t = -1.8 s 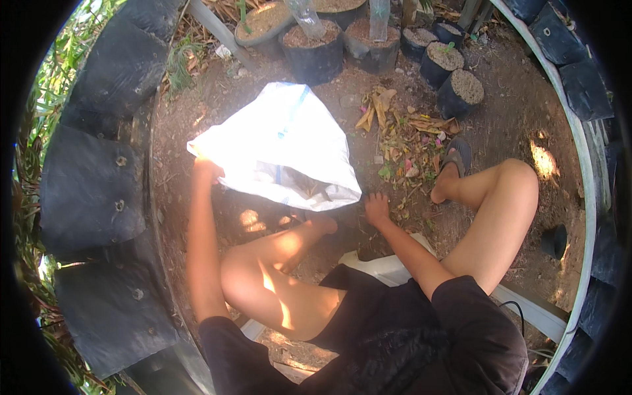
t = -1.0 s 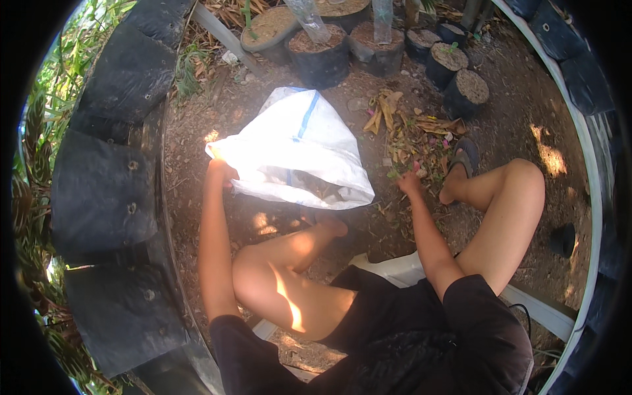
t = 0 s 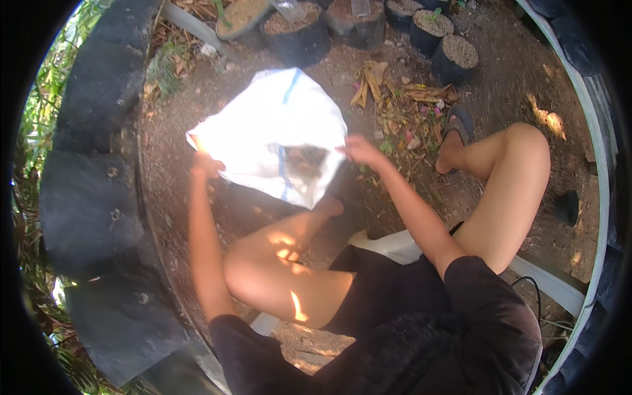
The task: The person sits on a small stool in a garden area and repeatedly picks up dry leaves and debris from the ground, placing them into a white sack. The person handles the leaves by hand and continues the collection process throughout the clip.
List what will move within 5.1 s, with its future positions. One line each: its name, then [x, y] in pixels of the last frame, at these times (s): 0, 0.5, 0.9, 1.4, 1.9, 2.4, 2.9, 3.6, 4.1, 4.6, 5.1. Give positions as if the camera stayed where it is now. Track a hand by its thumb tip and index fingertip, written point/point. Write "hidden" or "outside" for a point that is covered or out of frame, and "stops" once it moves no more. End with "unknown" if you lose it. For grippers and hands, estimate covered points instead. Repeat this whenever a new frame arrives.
white woven sack with blue stripe: [275, 136] [286, 136] [285, 136] [286, 135] [285, 135] [286, 136] [287, 134] [268, 150] [266, 155] [271, 153] [275, 147]
left hand: [223, 168]/[201, 147] [223, 166]/[199, 143] [227, 167]/[218, 163] [226, 165]/[218, 158] [227, 171]/[222, 163] [226, 170]/[222, 164] [228, 170]/[222, 164] [200, 199]/[186, 192] [196, 200]/[193, 202] [200, 203]/[197, 201] [211, 192]/[203, 187]
right hand: [336, 149]/[340, 153] [426, 178]/[437, 176] [429, 187]/[432, 186] [407, 191]/[409, 188] [394, 197]/[397, 189] [389, 205]/[389, 205] [360, 202]/[358, 198] [365, 161]/[369, 155] [352, 166]/[352, 159] [367, 177]/[367, 174] [375, 180]/[374, 181]

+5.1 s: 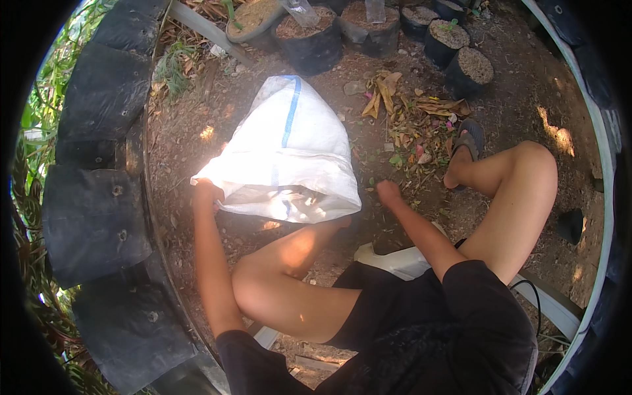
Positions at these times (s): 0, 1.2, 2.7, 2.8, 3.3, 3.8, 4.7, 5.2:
white woven sack with blue stripe: [284, 156] [295, 142] [264, 148] [264, 149] [263, 150] [267, 148] [273, 128] [298, 138]
small pale curled dry leaf: hidden hidden hidden hidden [344, 152] [344, 152] [412, 99] [342, 124]
left hand: [218, 200]/[210, 194] [235, 149]/[228, 134] [211, 158]/[181, 147] [212, 159]/[183, 147] [217, 162]/[185, 145] [225, 155]/[198, 132] [196, 53]/[156, 58] [263, 106]/[266, 56]
right hand: [383, 192]/[382, 193] [360, 179]/[371, 164] [331, 141]/[329, 138] [333, 142]/[333, 142] [359, 155]/[358, 150] [359, 158]/[358, 153] [403, 118]/[406, 117] [339, 146]/[339, 137]

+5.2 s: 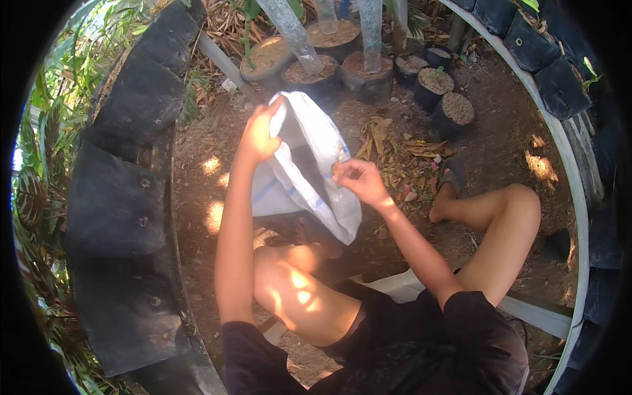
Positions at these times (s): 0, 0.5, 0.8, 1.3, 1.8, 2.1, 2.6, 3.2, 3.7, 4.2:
white woven sack with blue stripe: [301, 170] [289, 177] [293, 180] [301, 176] stops
small green leaf: [385, 198] [385, 198] [385, 198] hidden hidden hidden hidden [363, 210] [360, 214] hidden
left hand: [274, 139]/[281, 97] [228, 181]/[218, 148] [229, 198]/[220, 163] [241, 193]/[234, 155] [239, 198]/[229, 162] [240, 195]/[231, 158] [244, 196]/[233, 157] unknown
right hand: [335, 179]/[335, 172] [366, 170]/[372, 161] [392, 208]/[390, 195] [380, 209]/[380, 201] [368, 212]/[366, 197] [364, 217]/[364, 207] [365, 222]/[370, 208] [365, 217]/[364, 213] [362, 225]/[369, 212] [366, 222]/[364, 219]

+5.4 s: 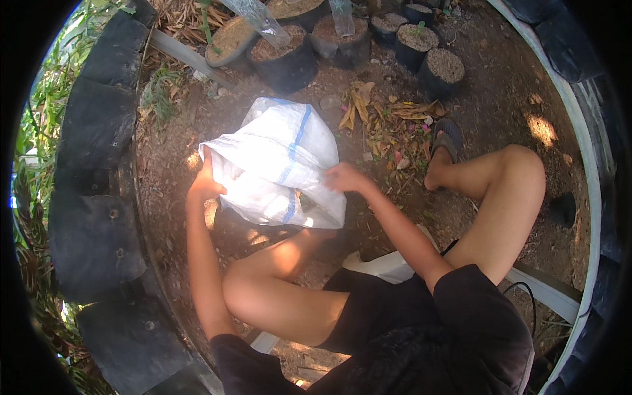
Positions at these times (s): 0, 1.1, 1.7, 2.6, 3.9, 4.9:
left hand: [222, 191]/[202, 147] outside/[116, 357] outside/[175, 382] outside outside [279, 357]/[243, 364]
right hand: [327, 185]/[328, 180] [371, 189]/[373, 189] [378, 170]/[386, 167] [400, 164]/[419, 154] [384, 174]/[393, 167] [382, 183]/[392, 169]

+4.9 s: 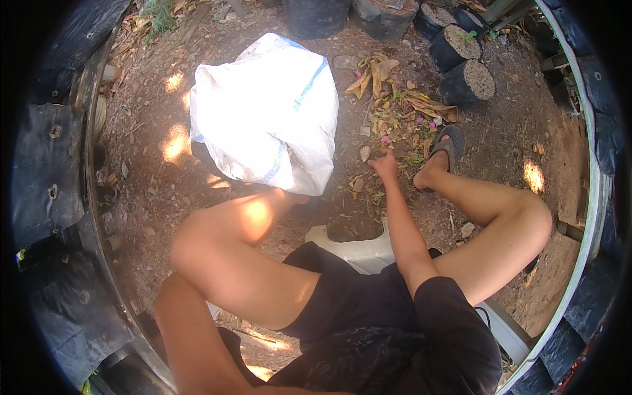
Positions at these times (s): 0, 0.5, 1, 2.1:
right hand: [370, 163]/[384, 153] [369, 161]/[382, 151] [368, 163]/[381, 153] [364, 149]/[374, 142]

